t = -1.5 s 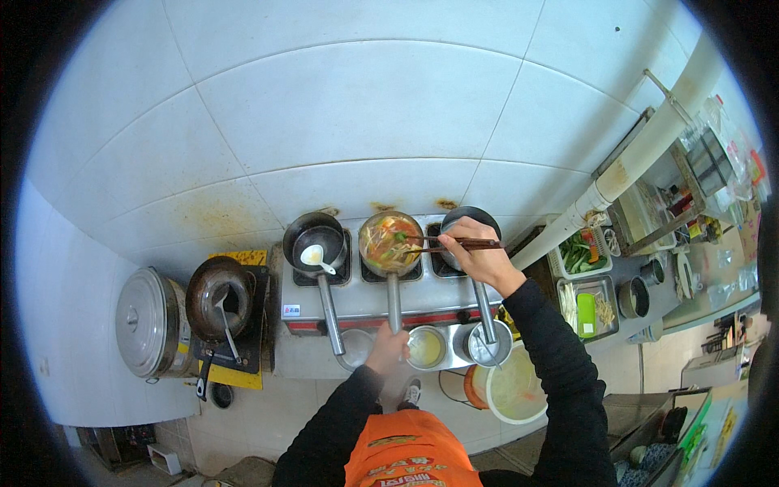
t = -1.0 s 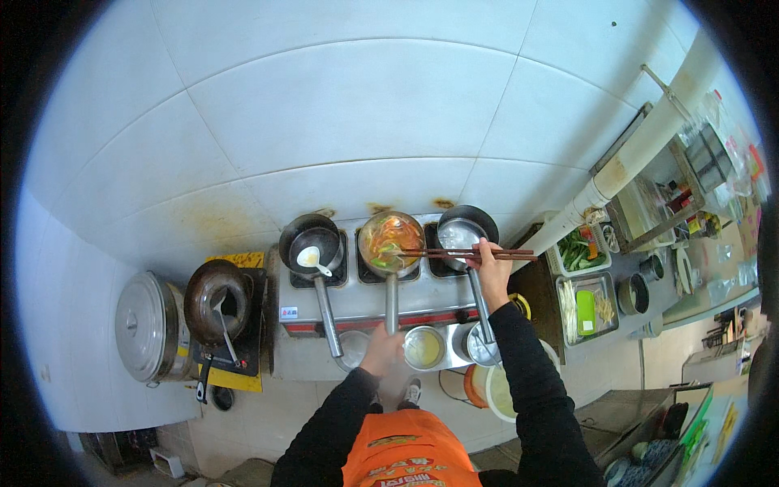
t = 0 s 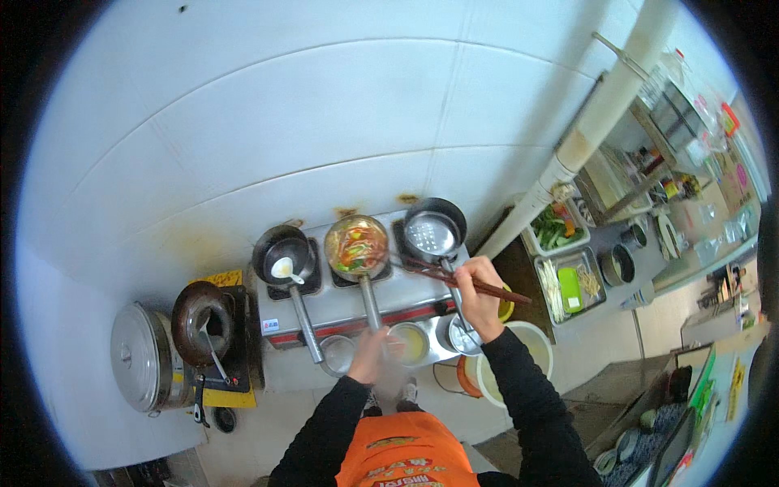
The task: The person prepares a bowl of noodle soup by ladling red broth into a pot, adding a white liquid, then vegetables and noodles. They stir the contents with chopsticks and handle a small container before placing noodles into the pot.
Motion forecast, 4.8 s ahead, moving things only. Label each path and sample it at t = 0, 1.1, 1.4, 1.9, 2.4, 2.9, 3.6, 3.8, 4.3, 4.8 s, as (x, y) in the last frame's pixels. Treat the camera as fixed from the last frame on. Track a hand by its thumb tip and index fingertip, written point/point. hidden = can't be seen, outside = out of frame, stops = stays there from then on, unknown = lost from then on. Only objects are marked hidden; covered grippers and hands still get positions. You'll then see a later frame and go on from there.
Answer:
pair of long brown chopsticks: (463, 280) (560, 291) stops
small long-handled metal spoon: (466, 337) (466, 337) (469, 337) (486, 336) (635, 342) (637, 364) (624, 305) (615, 307) (575, 316) (543, 309)
small red and white seasoning can: hidden hidden hidden hidden (663, 192) (601, 150) (634, 313) (608, 318) (518, 308) (506, 309)
seasoning can lid: hidden hidden hidden hidden (665, 188) (604, 142) hidden hidden hidden hidden
left hand: (384, 328)/(384, 330) (371, 395)/(375, 397) (445, 381)/(448, 378) (452, 361)/(457, 360) (649, 219)/(646, 214) (603, 141)/(605, 131) (627, 328)/(635, 321) (614, 318)/(600, 309) (509, 321)/(495, 287) (496, 321)/(484, 288)
right hand: (454, 270)/(457, 276) (554, 300)/(553, 298) (478, 351)/(482, 360) (487, 355)/(489, 361) (628, 367)/(628, 359) (637, 380)/(628, 382) (626, 310)/(613, 303) (593, 312)/(582, 308) (588, 319)/(566, 331) (551, 306)/(531, 320)

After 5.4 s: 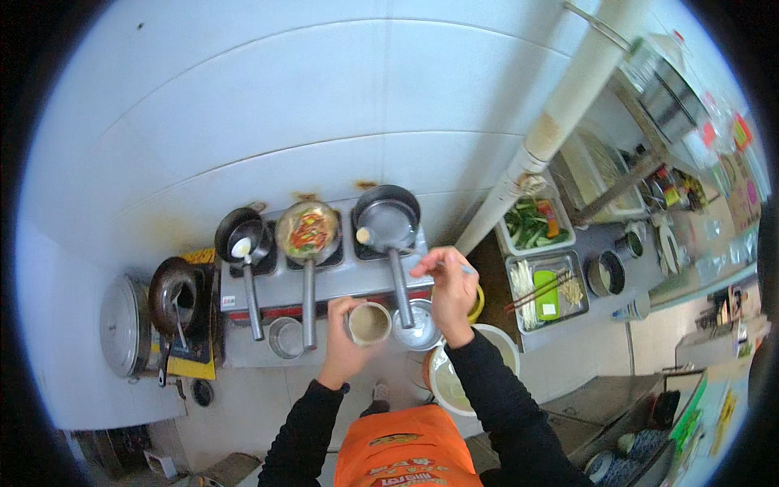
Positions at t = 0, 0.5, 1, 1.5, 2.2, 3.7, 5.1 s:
small long-handled metal spoon: (408, 251) (516, 288) (581, 311) (656, 316) (576, 383) hidden hidden
small red and white seasoning can: (368, 324) (343, 328) (593, 336) (675, 253) (599, 152) hidden hidden
seasoning can lid: hidden (352, 262) (592, 330) (672, 249) (602, 142) hidden hidden
left hand: (382, 338)/(356, 304) (368, 342)/(333, 311) (580, 364)/(590, 313) (650, 255)/(660, 229) (604, 139)/(600, 114) outside outside
right hand: (450, 252)/(426, 262) (367, 250)/(351, 263) (597, 327)/(583, 320) (659, 339)/(651, 329) (584, 392)/(571, 391) outside outside

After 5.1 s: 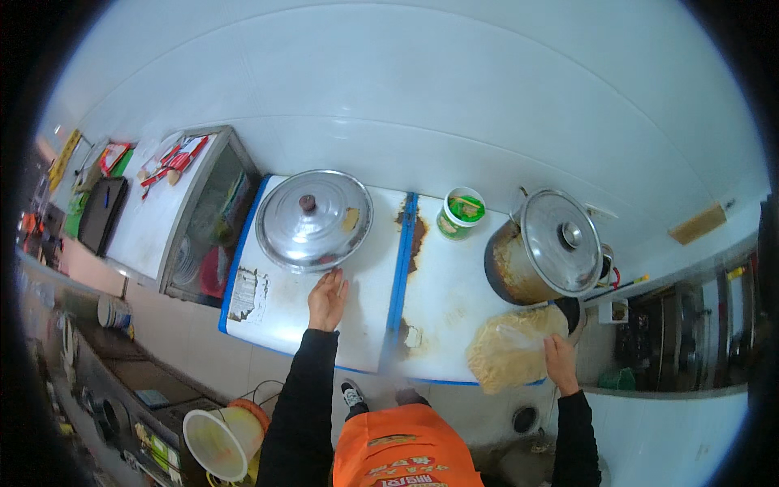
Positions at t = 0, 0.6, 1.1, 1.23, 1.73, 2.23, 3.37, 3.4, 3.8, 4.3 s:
clear plastic bag of noodles: (516, 348) (348, 333) (350, 336) (355, 334) (353, 346) (355, 343) (358, 358) (360, 358) (359, 368) (365, 356)
left hand: (331, 282)/(330, 268) (372, 318)/(366, 310) (366, 328)/(352, 309) (373, 327)/(362, 316) (339, 354)/(331, 349) (339, 344)/(317, 330) (299, 356)/(300, 328) (299, 356)/(298, 326) (306, 353)/(301, 319) (312, 349)/(311, 316)
right hand: (548, 339)/(551, 350) (379, 302)/(378, 307) (386, 299)/(389, 290) (386, 299)/(391, 293) (416, 259)/(416, 257) (396, 302)/(396, 281) (388, 307)/(369, 299) (389, 307)/(371, 299) (378, 319)/(354, 305) (380, 333)/(345, 301)

